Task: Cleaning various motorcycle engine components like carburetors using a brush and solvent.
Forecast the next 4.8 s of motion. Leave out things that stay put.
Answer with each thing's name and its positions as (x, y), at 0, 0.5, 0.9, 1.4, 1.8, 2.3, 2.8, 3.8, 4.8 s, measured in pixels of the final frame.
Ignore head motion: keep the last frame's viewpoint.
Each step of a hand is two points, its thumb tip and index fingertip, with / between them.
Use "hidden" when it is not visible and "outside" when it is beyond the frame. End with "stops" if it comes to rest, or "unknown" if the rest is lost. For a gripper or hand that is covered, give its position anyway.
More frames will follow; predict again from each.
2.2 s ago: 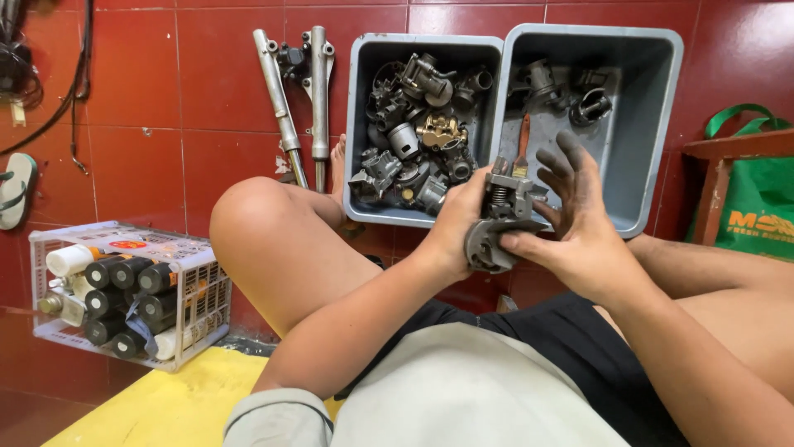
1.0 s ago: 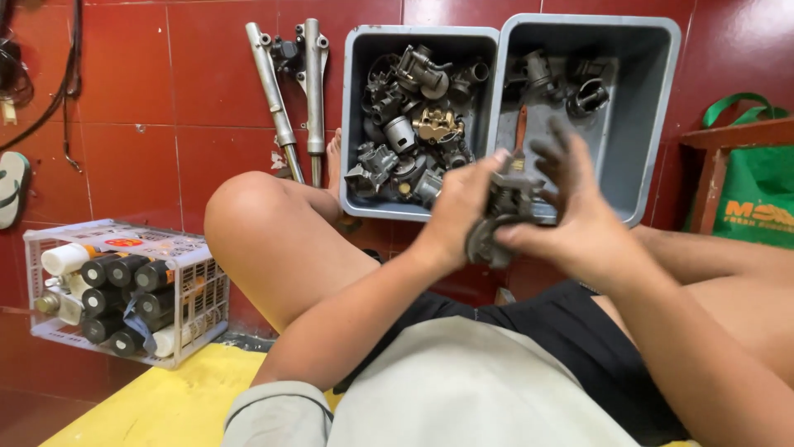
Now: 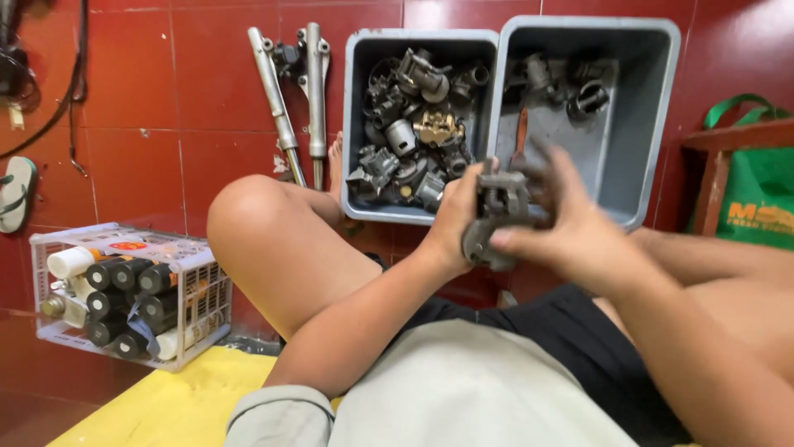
grey metal carburetor part with spring and round plate: (499, 217) (498, 215) (500, 215) (508, 219) (486, 202) (479, 210) (472, 223) (471, 260) (475, 258)
left hand: (489, 160)/(511, 186) (484, 160)/(511, 182) (495, 178)/(512, 185) (499, 164)/(520, 192) (462, 142)/(493, 164) (465, 146)/(487, 177) (476, 144)/(513, 173) (469, 197)/(503, 217) (485, 202)/(507, 211)
right hand: (495, 240)/(531, 135) (489, 231)/(520, 141) (504, 230)/(523, 141) (494, 252)/(506, 149) (482, 232)/(548, 187) (486, 235)/(507, 212) (465, 304)/(460, 220) (464, 353)/(446, 264) (471, 346)/(453, 259)

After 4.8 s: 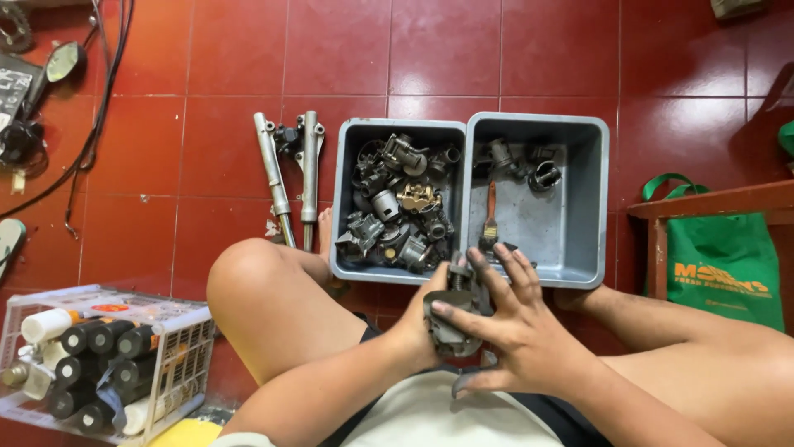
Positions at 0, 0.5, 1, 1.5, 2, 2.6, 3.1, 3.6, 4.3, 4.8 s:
grey metal carburetor part with spring and round plate: (457, 310) (431, 284) (452, 304) (440, 288) (446, 296) (453, 296) (456, 295) (455, 311) (455, 318) (459, 322)
small dark piece of sandpaper: hidden (462, 310) hidden hidden hidden (481, 303) (492, 297) (491, 315) (485, 330) (484, 343)
left hand: (463, 260)/(482, 268) (415, 225)/(444, 249) (456, 248)/(495, 266) (427, 234)/(452, 248) (439, 240)/(465, 259) (443, 246)/(465, 263) (444, 245)/(470, 262) (431, 260)/(467, 280) (437, 267)/(462, 280) (443, 270)/(474, 282)
right hand: (456, 393)/(437, 309) (460, 395)/(445, 303) (450, 394)/(433, 303) (449, 403)/(448, 293) (450, 365)/(446, 317) (479, 326)/(471, 309) (476, 313)/(486, 289) (472, 328)/(486, 323) (469, 322)/(482, 342) (465, 338)/(486, 355)

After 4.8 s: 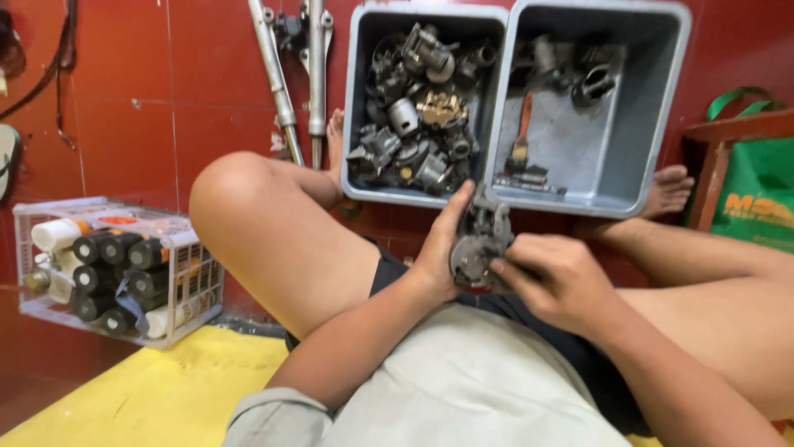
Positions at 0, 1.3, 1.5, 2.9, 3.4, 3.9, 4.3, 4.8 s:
grey metal carburetor part with spring and round plate: (480, 246) (474, 244) (474, 247) (475, 185) (478, 147) (485, 130) (502, 144) (497, 143)
small dark piece of sandpaper: (511, 267) (510, 259) (515, 252) (511, 191) (537, 167) (528, 143) (539, 167) (535, 149)
left hand: (467, 188)/(499, 203) (460, 189)/(492, 216) (460, 187)/(491, 214) (450, 132)/(483, 143) (478, 79)/(502, 87) (484, 89)/(496, 87) (503, 100)/(512, 113) (498, 109)/(508, 106)
right hand: (490, 261)/(512, 281) (493, 253)/(506, 275) (499, 244)/(511, 266) (500, 192)/(505, 208) (542, 168)/(547, 187) (505, 137)/(521, 152) (515, 159)/(529, 173) (520, 144)/(534, 162)

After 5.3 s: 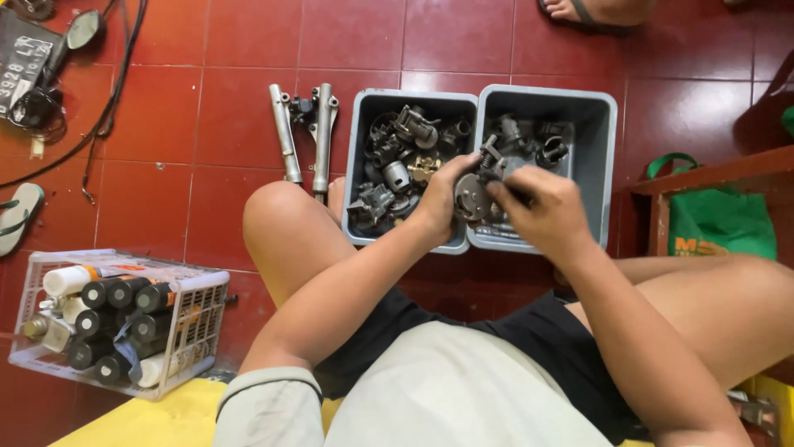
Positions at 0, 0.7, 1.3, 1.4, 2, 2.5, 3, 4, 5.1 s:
small dark piece of sandpaper: (511, 194) (509, 200) (505, 206) (520, 191) (505, 206) (500, 204) (508, 188) (517, 198) (538, 191)
left hand: (481, 159)/(489, 163) (481, 157)/(487, 161) (487, 161)/(490, 163) (485, 156)/(491, 162) (462, 143)/(483, 173) (467, 150)/(491, 165) (481, 155)/(492, 158) (483, 152)/(485, 136) (485, 175)/(472, 166)
right hand: (491, 187)/(505, 200) (488, 195)/(495, 202) (484, 206)/(490, 217) (501, 190)/(506, 202) (484, 207)/(493, 220) (484, 203)/(496, 213) (494, 180)/(509, 197) (496, 187)/(511, 209) (531, 193)/(534, 197)

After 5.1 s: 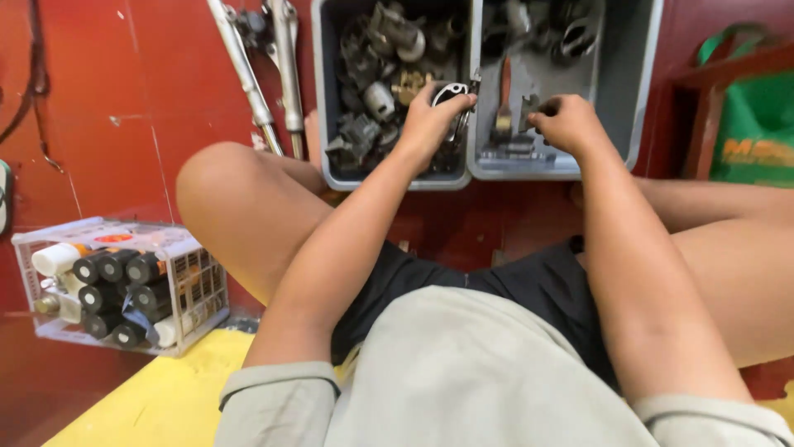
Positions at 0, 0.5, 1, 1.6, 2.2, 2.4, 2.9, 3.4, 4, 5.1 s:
grey metal carburetor part with spring and round plate: (457, 106) (463, 138) (466, 134) (467, 96) (450, 146) (466, 159) (473, 169) (475, 169) (472, 147) (465, 169)
small dark piece of sandpaper: (545, 109) (518, 146) (513, 157) hidden hidden hidden hidden hidden hidden hidden
screwdriver with red-capped clear handle: (511, 155) (511, 155) (494, 163) outside (489, 245) (544, 232) (575, 227) (596, 211) (529, 193) (441, 135)
left hand: (476, 101)/(461, 90) (471, 132)/(467, 120) (476, 126)/(477, 112) (451, 48)/(468, 45) (446, 117)/(452, 109) (477, 140)/(472, 110) (502, 182)/(484, 123) (501, 179)/(485, 120) (499, 172)/(482, 118) (478, 145)/(497, 123)
right hand: (535, 113)/(540, 117) (517, 160)/(518, 145) (510, 171)/(514, 163) outside (493, 180)/(514, 171) (516, 162)/(531, 120) (532, 171)/(503, 124) (528, 152)/(494, 120) (502, 147)/(468, 122) (535, 114)/(510, 113)

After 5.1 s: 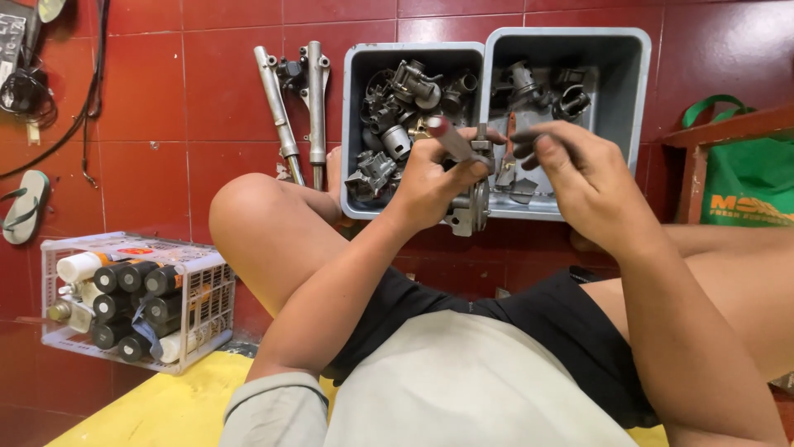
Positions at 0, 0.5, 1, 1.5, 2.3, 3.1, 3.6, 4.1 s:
grey metal carburetor part with spring and round plate: (473, 186) (469, 177) (471, 182) (473, 183) (469, 173) (476, 170) (484, 162) (484, 176)
screwdriver with red-capped clear handle: (455, 142) (437, 155) (446, 149) (437, 149) (441, 158) (643, 164) (552, 148) (516, 162)
left hand: (486, 163)/(504, 146) (479, 168)/(487, 121) (484, 163)/(494, 120) (476, 175)/(500, 131) (475, 162)/(493, 121) (493, 145)/(494, 128) (488, 131)/(485, 133) (489, 153)/(492, 155)
right hand: (539, 139)/(516, 139) (468, 218)/(486, 171) (473, 236)/(485, 173) (479, 239)/(513, 156) (484, 226)/(523, 157) (619, 159)/(620, 144) (541, 159)/(537, 144) (506, 175)/(512, 172)

